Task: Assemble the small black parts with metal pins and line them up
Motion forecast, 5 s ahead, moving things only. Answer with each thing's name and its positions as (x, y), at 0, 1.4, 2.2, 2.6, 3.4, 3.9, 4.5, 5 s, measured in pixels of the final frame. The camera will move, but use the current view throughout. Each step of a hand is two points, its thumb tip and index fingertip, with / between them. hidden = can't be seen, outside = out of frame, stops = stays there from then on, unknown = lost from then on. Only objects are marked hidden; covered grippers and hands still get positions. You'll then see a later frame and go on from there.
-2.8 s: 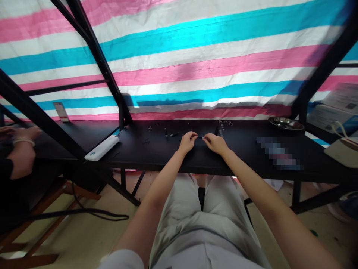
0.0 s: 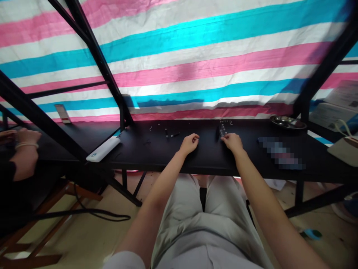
small black part with metal pin: (175, 135) (173, 135) (195, 138) (200, 140) stops
left hand: (197, 140)/(199, 139) (181, 138)/(182, 136) (198, 139)/(197, 134) (201, 138)/(196, 136) (199, 135)/(192, 134) (198, 135)/(193, 134) (200, 136)/(196, 136) (201, 137)/(198, 136)
right hand: (222, 138)/(223, 139) (233, 131)/(229, 132) (203, 144)/(202, 141) (202, 144)/(203, 144) (202, 143)/(204, 144) (203, 144)/(204, 143) (203, 143)/(204, 143) (203, 141)/(203, 140)

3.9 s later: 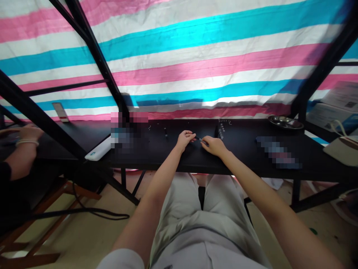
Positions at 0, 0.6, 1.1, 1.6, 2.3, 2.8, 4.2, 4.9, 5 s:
small black part with metal pin: (198, 138) (199, 139) (200, 137) (202, 139) (209, 137) (219, 136) (219, 138) stops
left hand: (197, 134)/(192, 134) (199, 135)/(195, 136) (200, 136)/(197, 135) (202, 139)/(202, 138) (197, 138)/(198, 139) stops
right hand: (202, 143)/(203, 143) (202, 143)/(203, 143) (202, 140)/(201, 140) (202, 142)/(202, 142) (208, 140)/(211, 142) (217, 138)/(219, 140) (216, 138)/(218, 140) (220, 140)/(222, 140) (220, 140)/(222, 140)

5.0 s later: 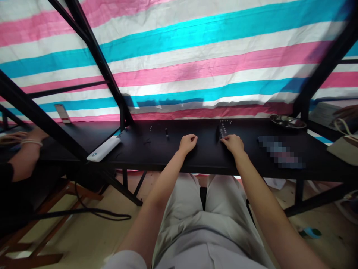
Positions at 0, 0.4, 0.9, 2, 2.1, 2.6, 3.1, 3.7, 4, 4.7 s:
small black cylindrical part with metal band: (167, 133) (167, 133) hidden (191, 130) (194, 132) (201, 138) (202, 139) (204, 138) stops
left hand: (197, 138)/(198, 140) (197, 138)/(198, 140) (178, 126)/(173, 115) (193, 129)/(194, 132) (191, 130)/(194, 132) unknown
right hand: (222, 140)/(223, 140) (224, 140)/(225, 140) (229, 137)/(228, 138) (233, 132)/(231, 131) (232, 132)/(229, 130) (203, 146)/(200, 139) (203, 144)/(200, 139) (206, 140)/(206, 138) stops

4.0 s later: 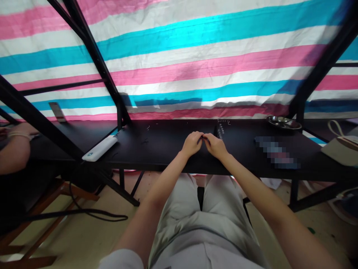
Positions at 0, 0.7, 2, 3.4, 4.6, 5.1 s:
small black cylindrical part with metal band: (202, 137) (201, 135) (200, 140) (208, 139) (210, 138) (211, 139)
left hand: (201, 140)/(205, 136) (203, 137)/(202, 135) (200, 133)/(198, 139) (212, 142)/(210, 140) (212, 141)/(212, 135) (213, 140)/(214, 138)
right hand: (205, 140)/(202, 137) (205, 138)/(204, 138) (202, 142)/(205, 144) (225, 138)/(227, 140) (220, 143)/(224, 143) (221, 143)/(224, 143)

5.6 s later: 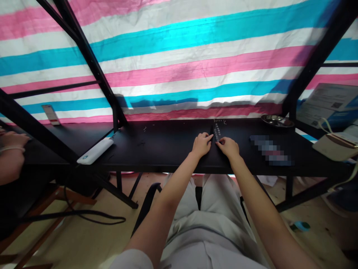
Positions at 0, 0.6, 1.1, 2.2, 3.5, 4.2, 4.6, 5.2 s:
small black cylindrical part with metal band: (209, 139) (205, 137) (204, 137) (209, 140) (208, 141) (162, 132) (160, 132) (163, 134)
left hand: (210, 142)/(214, 135) (209, 136)/(209, 135) (208, 134)/(208, 133) (214, 137)/(216, 133) (211, 142)/(211, 141) (165, 134)/(164, 135) (163, 136)/(162, 137) (169, 132)/(162, 123)
right hand: (217, 142)/(219, 142) (217, 142)/(218, 143) (214, 145)/(215, 145) (212, 140)/(216, 143) (210, 143)/(211, 143) (205, 145)/(202, 145) (207, 143)/(204, 143) (218, 139)/(216, 141)

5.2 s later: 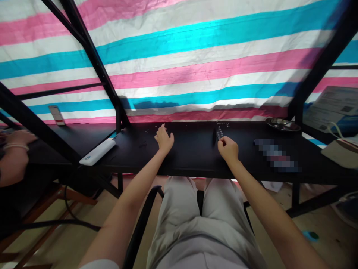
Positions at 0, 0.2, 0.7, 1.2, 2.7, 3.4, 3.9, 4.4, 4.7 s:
thin black stick-shaped part: hidden hidden hidden hidden hidden (214, 137) (213, 138) (200, 140) (190, 138)
left hand: (171, 134)/(165, 124) (181, 137)/(179, 126) (171, 137)/(170, 136) (167, 138)/(166, 137) (168, 133)/(163, 123) (212, 145)/(216, 133) (211, 143)/(213, 141) (200, 141)/(200, 140) (189, 140)/(189, 139)

